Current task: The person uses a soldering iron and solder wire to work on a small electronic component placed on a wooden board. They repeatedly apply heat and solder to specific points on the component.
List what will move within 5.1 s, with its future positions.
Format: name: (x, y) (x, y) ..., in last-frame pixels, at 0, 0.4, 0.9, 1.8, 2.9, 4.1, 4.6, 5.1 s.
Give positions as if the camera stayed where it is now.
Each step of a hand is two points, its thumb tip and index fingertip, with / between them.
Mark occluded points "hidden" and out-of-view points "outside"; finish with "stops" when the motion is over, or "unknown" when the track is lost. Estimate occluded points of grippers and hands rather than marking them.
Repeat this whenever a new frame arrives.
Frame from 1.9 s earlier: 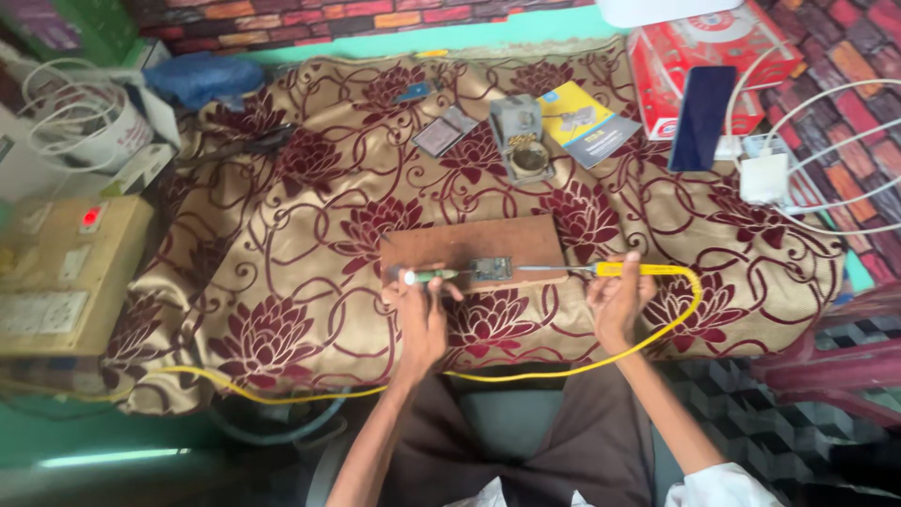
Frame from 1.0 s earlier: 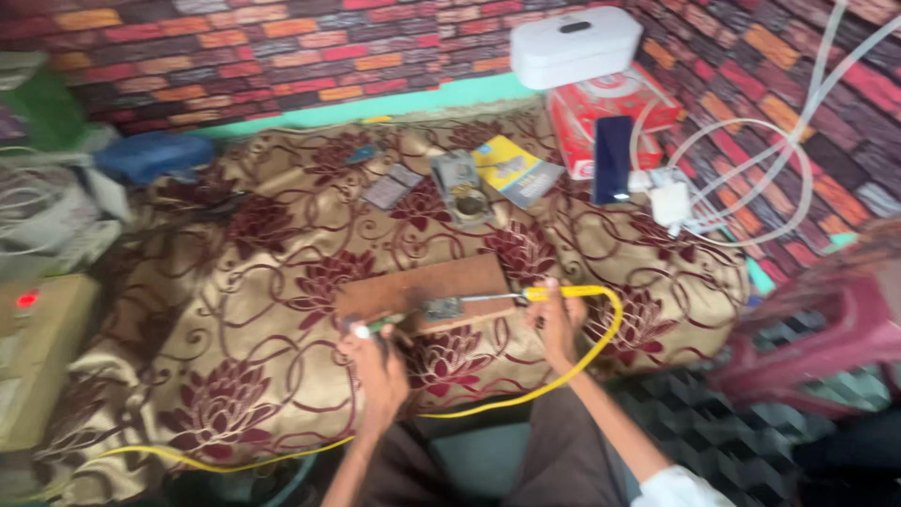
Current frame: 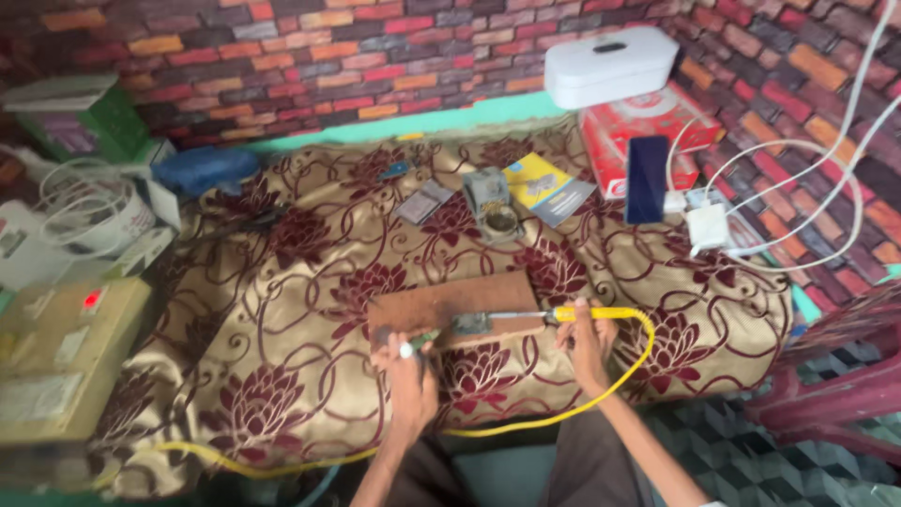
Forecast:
yellow soldering iron: (562, 314) (560, 313) (559, 306) (558, 316) (542, 233) (562, 306) (554, 296) (546, 288)
green screwdriver with white cap: (422, 339) (421, 338) (421, 331) (427, 333) (438, 323) (431, 327) (437, 320) (440, 318)
left hand: (424, 363)/(422, 335) (416, 348)/(419, 331) (418, 337)/(427, 333) (426, 339)/(431, 334) (440, 343)/(441, 324) (433, 347)/(433, 333) (439, 334)/(444, 321) (444, 332)/(449, 323)
right hand: (581, 299)/(565, 305) (580, 298)/(563, 302) (583, 292)/(564, 296) (577, 304)/(564, 310) (544, 229)/(541, 220) (580, 288)/(565, 298) (564, 282)/(563, 296) (550, 272)/(562, 292)

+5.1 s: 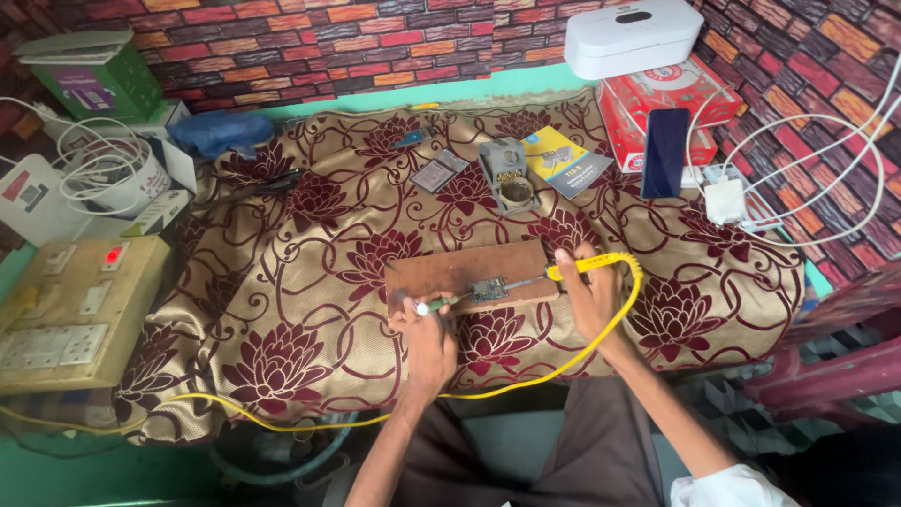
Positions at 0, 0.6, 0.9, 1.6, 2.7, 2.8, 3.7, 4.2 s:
yellow soldering iron: (556, 272) (571, 205) (556, 205) (587, 265) (567, 289) stops
left hand: (443, 318)/(448, 308) (444, 321)/(445, 301) (440, 324)/(443, 307) (439, 333)/(443, 314) (424, 323)/(429, 311) stops
right hand: (561, 254)/(574, 276) (580, 194)/(579, 189) (559, 199)/(561, 192) (610, 261)/(591, 254) (594, 272)/(570, 278) (593, 272)/(569, 279) (587, 273)/(571, 281) (584, 272)/(570, 280)

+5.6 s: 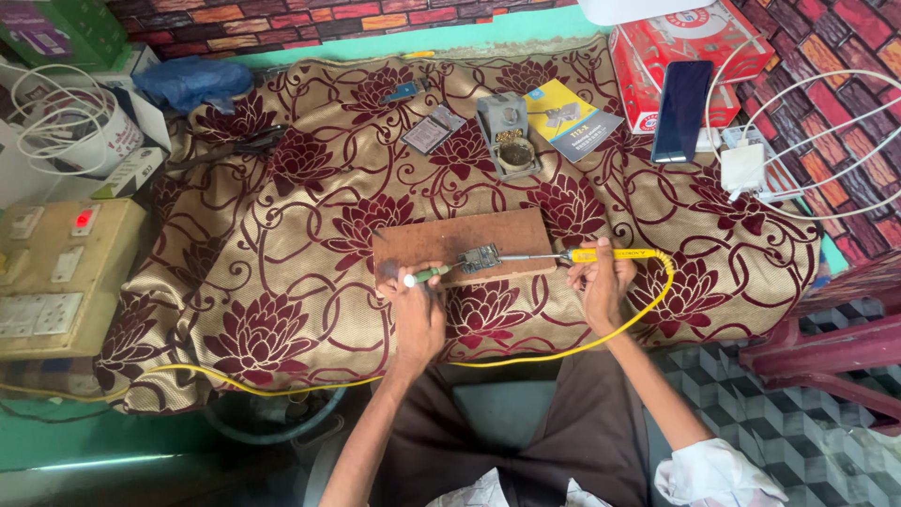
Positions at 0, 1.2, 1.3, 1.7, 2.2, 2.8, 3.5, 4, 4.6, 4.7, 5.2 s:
yellow soldering iron: (579, 255) (576, 257) (569, 257) (561, 247) (578, 251) (584, 255) (583, 253) (578, 250) (591, 250) (583, 252) (584, 256)
green screwdriver with white cap: (429, 273) (433, 269) (441, 273) (451, 278) (452, 254) (451, 248) (440, 265) (443, 271) (441, 279) stops
left hand: (433, 288)/(438, 276) (434, 279)/(450, 260) (438, 283)/(456, 259) (443, 293)/(464, 269) (448, 286)/(464, 245) (447, 280)/(464, 240) (442, 285)/(449, 255) (444, 277)/(450, 274) (446, 294)/(455, 272) (448, 297)/(455, 272) (447, 302)/(453, 279)
right hand: (606, 237)/(584, 243) (601, 240)/(580, 245) (593, 242)/(576, 246) (583, 236)/(563, 238) (604, 232)/(585, 239) (612, 235)/(592, 242) (612, 232)/(587, 235) (600, 235)/(582, 238) (621, 236)/(597, 238) (613, 239)/(592, 242) (609, 246)/(590, 247)

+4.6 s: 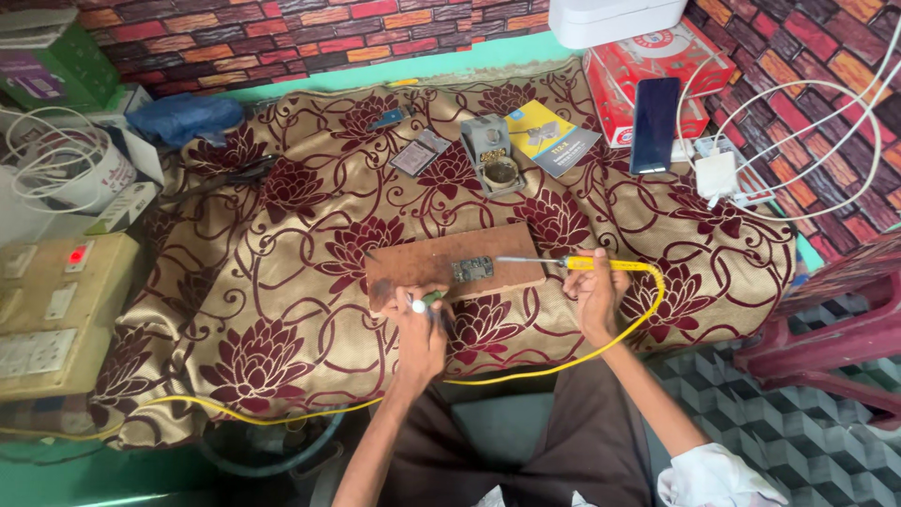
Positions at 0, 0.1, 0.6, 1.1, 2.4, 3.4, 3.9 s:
yellow soldering iron: (576, 263) (568, 266) (569, 269) (574, 274) (604, 217) (578, 208) (576, 260)
right hand: (603, 248)/(580, 251) (596, 251)/(576, 255) (592, 258)/(575, 261) (599, 264)/(580, 264) (626, 220)/(611, 209) (607, 201)/(577, 198) (608, 250)/(580, 251)

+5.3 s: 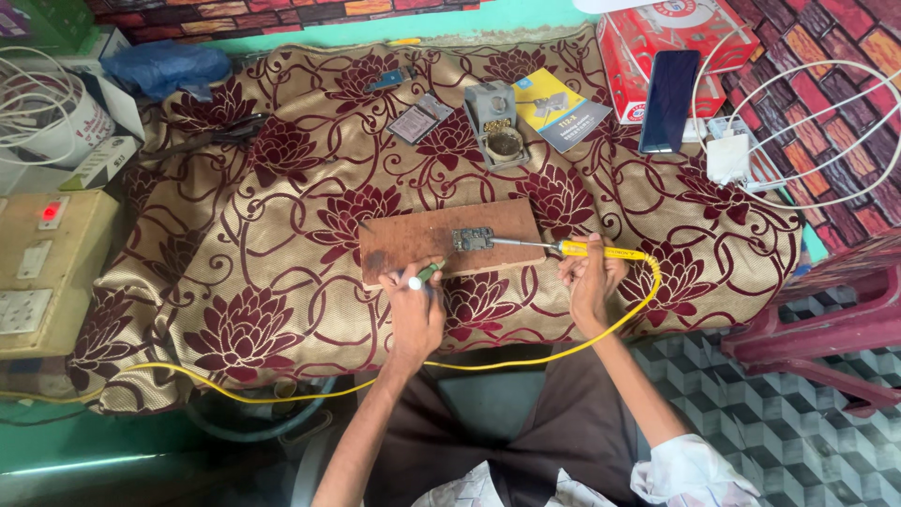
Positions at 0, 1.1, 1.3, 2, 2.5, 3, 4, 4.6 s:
yellow soldering iron: (569, 248) (539, 208) (528, 212) (535, 214) (551, 172) (535, 172) (559, 242) (557, 246)
green screwdriver with white cap: (427, 273) (427, 273) (430, 272) (432, 268) (436, 272) (430, 284) (430, 278) (433, 241)
left hand: (433, 282)/(440, 267) (433, 283)/(440, 266) (436, 282)/(442, 265) (437, 280)/(443, 263) (438, 289)/(445, 265) (433, 292)/(438, 277) (428, 296)/(435, 269) (433, 274)/(447, 239)
right hand: (594, 237)/(575, 243) (519, 207)/(536, 217) (524, 204)/(539, 213) (541, 201)/(543, 210) (554, 185)/(556, 170) (536, 185)/(535, 166) (582, 236)/(566, 236) (582, 234)/(563, 236)

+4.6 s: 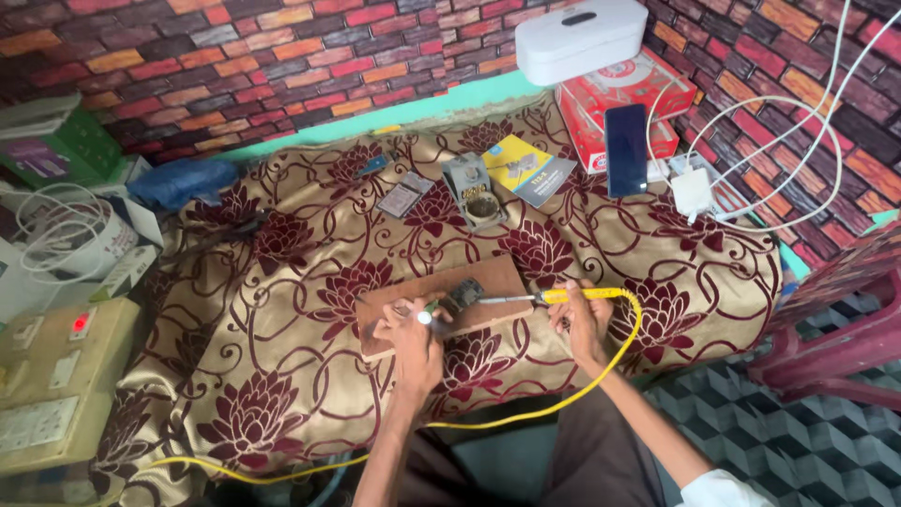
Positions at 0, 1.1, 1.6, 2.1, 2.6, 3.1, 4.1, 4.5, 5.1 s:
yellow soldering iron: (552, 296) (551, 282) (555, 294) (552, 291) (565, 289) (564, 293) (552, 278) (524, 262) (529, 265)
green screwdriver with white cap: (431, 307) (435, 309) (441, 278) (419, 319) (409, 323) (423, 323) (432, 322) (438, 318) (440, 315)
left hand: (435, 339)/(444, 303) (443, 324)/(436, 302) (444, 300)/(453, 284) (424, 337)/(429, 310) (416, 334)/(428, 322) (427, 339)/(442, 334) (439, 338)/(445, 313) (443, 341)/(450, 313) (444, 335)/(452, 309)
right hand: (573, 282)/(557, 286) (572, 271)/(556, 272) (578, 278)/(562, 284) (575, 279)/(559, 283) (590, 275)/(571, 280) (589, 278)/(572, 283) (565, 260)/(566, 277) (521, 244)/(535, 263) (532, 248)/(532, 260)

